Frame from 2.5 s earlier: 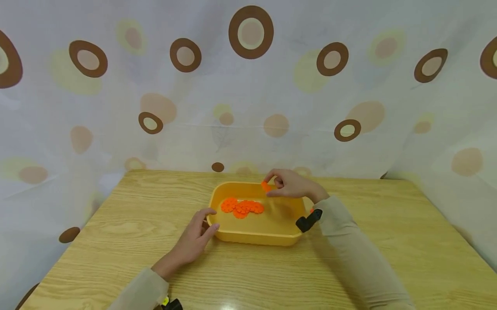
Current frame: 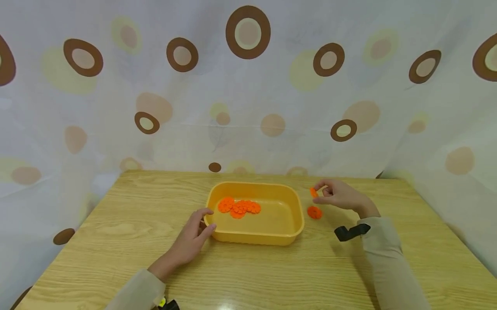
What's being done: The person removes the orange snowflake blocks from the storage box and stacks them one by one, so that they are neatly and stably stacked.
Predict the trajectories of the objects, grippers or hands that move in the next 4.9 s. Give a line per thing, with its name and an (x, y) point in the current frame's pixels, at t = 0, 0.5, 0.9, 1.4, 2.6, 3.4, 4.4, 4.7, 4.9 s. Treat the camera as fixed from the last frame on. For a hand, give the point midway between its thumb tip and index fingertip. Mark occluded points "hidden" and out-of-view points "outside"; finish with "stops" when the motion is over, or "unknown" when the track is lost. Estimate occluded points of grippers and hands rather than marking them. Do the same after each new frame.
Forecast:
orange snowflake block: (314, 193) (314, 205) (314, 210) stops
right hand: (317, 196) (317, 205) (319, 209) (316, 212) (316, 208) (308, 196) (293, 187) (290, 188) (286, 188)

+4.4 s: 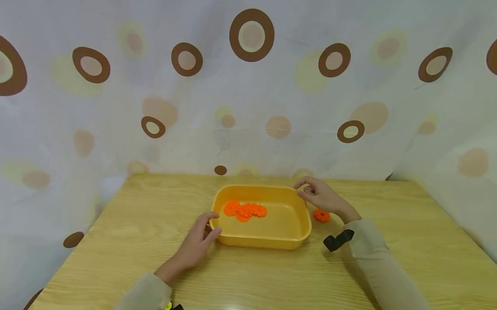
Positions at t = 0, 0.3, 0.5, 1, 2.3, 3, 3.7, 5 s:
right hand: (299, 190) (296, 190) (292, 190) (280, 193) (266, 199) (265, 206) (264, 208) (266, 213)

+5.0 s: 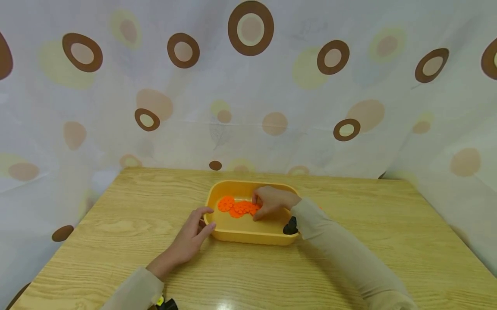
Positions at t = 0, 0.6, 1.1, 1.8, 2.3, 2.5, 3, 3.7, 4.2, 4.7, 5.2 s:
orange snowflake block: (254, 208) (254, 206) (255, 198) (259, 188) (265, 185) (270, 185) (281, 188) (294, 189) (305, 187) (313, 194) (315, 205)
right hand: (261, 210) (259, 206) (258, 199) (262, 190) (269, 186) (274, 186) (283, 188) (297, 190) (308, 190) (315, 196) (316, 204)

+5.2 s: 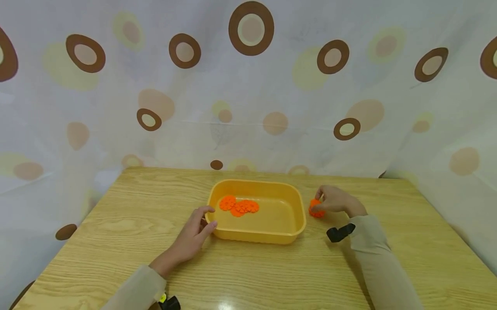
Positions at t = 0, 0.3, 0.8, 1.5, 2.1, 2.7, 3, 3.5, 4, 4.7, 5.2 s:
right hand: (316, 203) (315, 207) (317, 208) (316, 203) (310, 194) (302, 189) (298, 189) (292, 188) (282, 187) (274, 186) (267, 194)

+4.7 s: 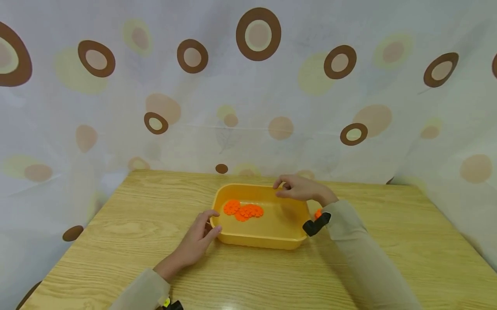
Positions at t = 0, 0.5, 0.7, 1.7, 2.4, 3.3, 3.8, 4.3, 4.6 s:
right hand: (279, 190) (272, 198) (270, 201) (262, 207) (264, 210) (263, 209) (264, 212) (260, 206) (259, 202)

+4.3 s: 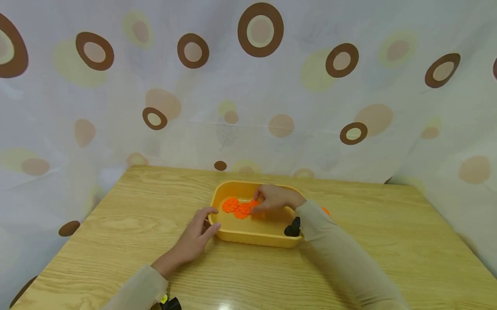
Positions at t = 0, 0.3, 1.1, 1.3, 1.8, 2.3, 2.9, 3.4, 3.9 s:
orange snowflake block: (254, 205) (255, 199) (261, 188) (276, 212) (283, 210) (283, 210) (283, 210) (282, 211) (272, 213)
right hand: (259, 204) (258, 200) (265, 190) (271, 191) (273, 195) (275, 196) (283, 204) (283, 204) (276, 207)

